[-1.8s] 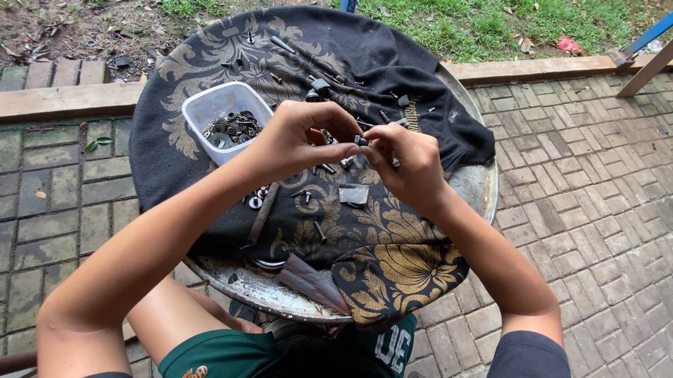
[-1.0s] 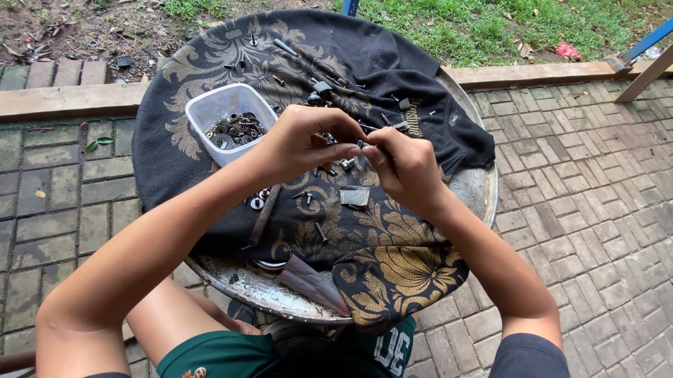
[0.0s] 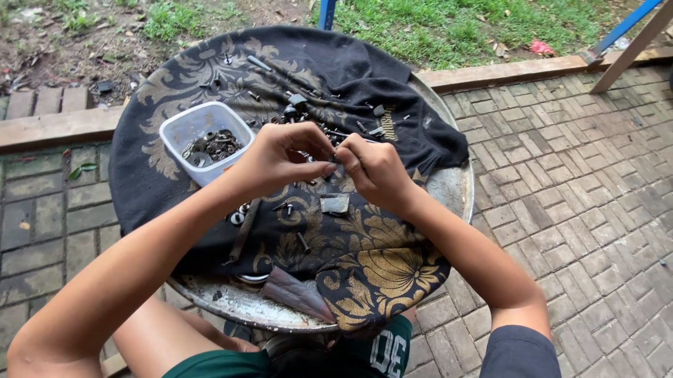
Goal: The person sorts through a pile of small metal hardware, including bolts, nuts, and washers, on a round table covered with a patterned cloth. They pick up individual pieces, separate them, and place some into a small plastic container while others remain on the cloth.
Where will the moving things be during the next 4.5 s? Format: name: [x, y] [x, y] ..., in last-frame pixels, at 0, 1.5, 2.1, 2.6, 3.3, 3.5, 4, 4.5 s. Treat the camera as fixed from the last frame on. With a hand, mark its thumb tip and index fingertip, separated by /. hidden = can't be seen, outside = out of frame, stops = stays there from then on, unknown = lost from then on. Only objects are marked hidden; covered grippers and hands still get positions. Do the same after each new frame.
short metal bolt with nut: [334, 154] hidden hidden hidden hidden outside outside outside
left hand: [332, 169]/[335, 154] [318, 166]/[318, 147] [314, 166]/[318, 148] [326, 149]/[305, 97] [308, 170]/[305, 130] [381, 95]/outside outside outside
right hand: [341, 149]/[341, 159] [321, 161]/[328, 157] [324, 156]/[328, 156] [334, 131]/[328, 147] [308, 218]/[309, 198] outside outside outside

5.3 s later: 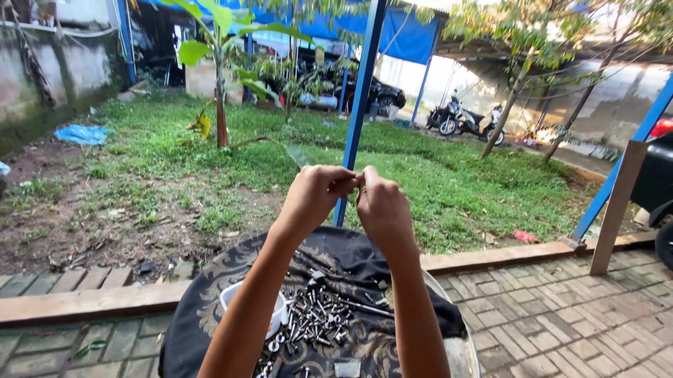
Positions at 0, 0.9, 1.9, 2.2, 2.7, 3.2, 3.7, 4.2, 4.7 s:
left hand: [355, 181]/[360, 181] [367, 193]/[371, 180] [342, 327]/[335, 315] [341, 353]/[338, 333] [338, 367]/[355, 303] [340, 372]/[351, 304] [341, 372]/[352, 305] stops
right hand: [362, 184]/[358, 194] [367, 189]/[371, 190] [359, 308]/[366, 311] [367, 331]/[370, 329] [358, 362]/[349, 357] [353, 364]/[348, 358] [352, 362]/[350, 356] [348, 366]/[347, 356] [348, 360]/[343, 351]

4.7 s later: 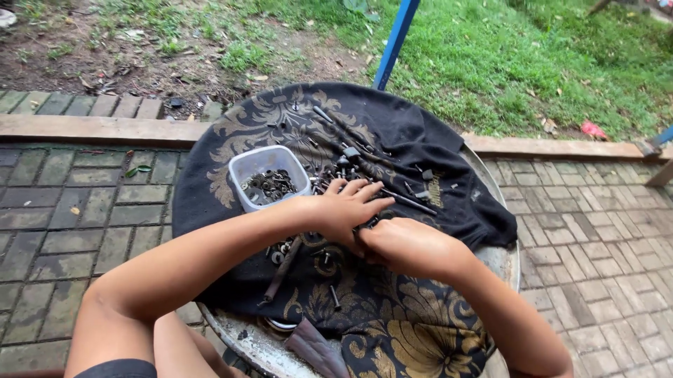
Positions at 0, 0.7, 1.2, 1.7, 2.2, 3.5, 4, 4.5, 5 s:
right hand: [373, 260]/[369, 249] [375, 257]/[382, 245] [365, 255]/[380, 246] [365, 265]/[385, 256] [376, 270]/[383, 257] [373, 256]/[384, 251] [368, 263]/[385, 255] [371, 262]/[384, 258] [371, 269]/[384, 262]

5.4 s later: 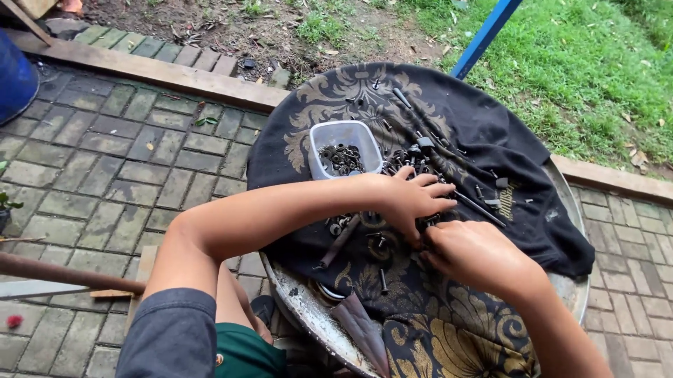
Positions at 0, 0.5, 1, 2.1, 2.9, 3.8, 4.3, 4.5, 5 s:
left hand: [414, 245]/[452, 203] [415, 247]/[452, 202] [416, 247]/[451, 203] [418, 251]/[446, 208] [418, 251]/[450, 206] [418, 251]/[451, 206] [414, 249]/[453, 203] [413, 246]/[454, 201] [410, 249]/[466, 177]

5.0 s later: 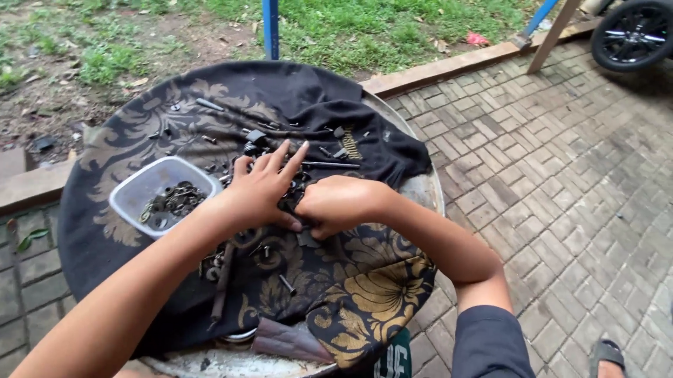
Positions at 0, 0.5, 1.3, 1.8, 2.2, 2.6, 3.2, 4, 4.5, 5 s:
left hand: [299, 235]/[303, 146] [304, 232]/[292, 160] [302, 235]/[294, 162] [302, 235]/[295, 158] [304, 233]/[293, 159] [302, 235]/[291, 165] [302, 234]/[287, 165] [299, 234]/[282, 154] [301, 237]/[285, 156] [303, 236]/[282, 160]
right hand: [316, 231]/[321, 222] [317, 231]/[321, 223] [316, 231]/[320, 224] [317, 230]/[319, 223] [316, 231]/[318, 222] [309, 205]/[319, 195] [330, 165]/[332, 158] unknown

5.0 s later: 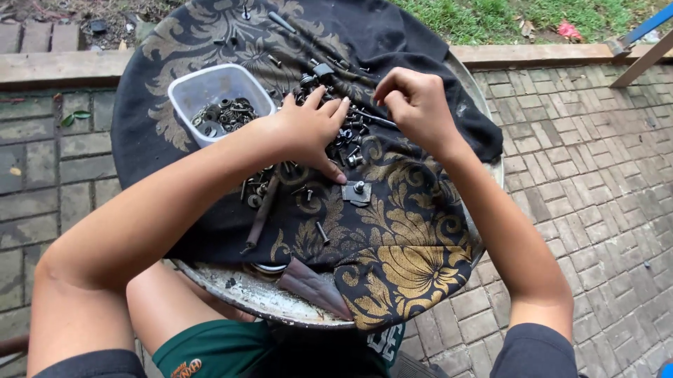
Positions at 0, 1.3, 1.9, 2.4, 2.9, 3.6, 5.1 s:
short metal bolt with nut: [360, 188] hidden hidden [354, 172] [357, 184] [356, 189] hidden
right hand: [394, 98]/[376, 100] [352, 194]/[373, 190] [351, 195]/[372, 192] [351, 178]/[375, 175] [360, 193]/[355, 184] [359, 198]/[356, 185] [361, 192]/[360, 183]

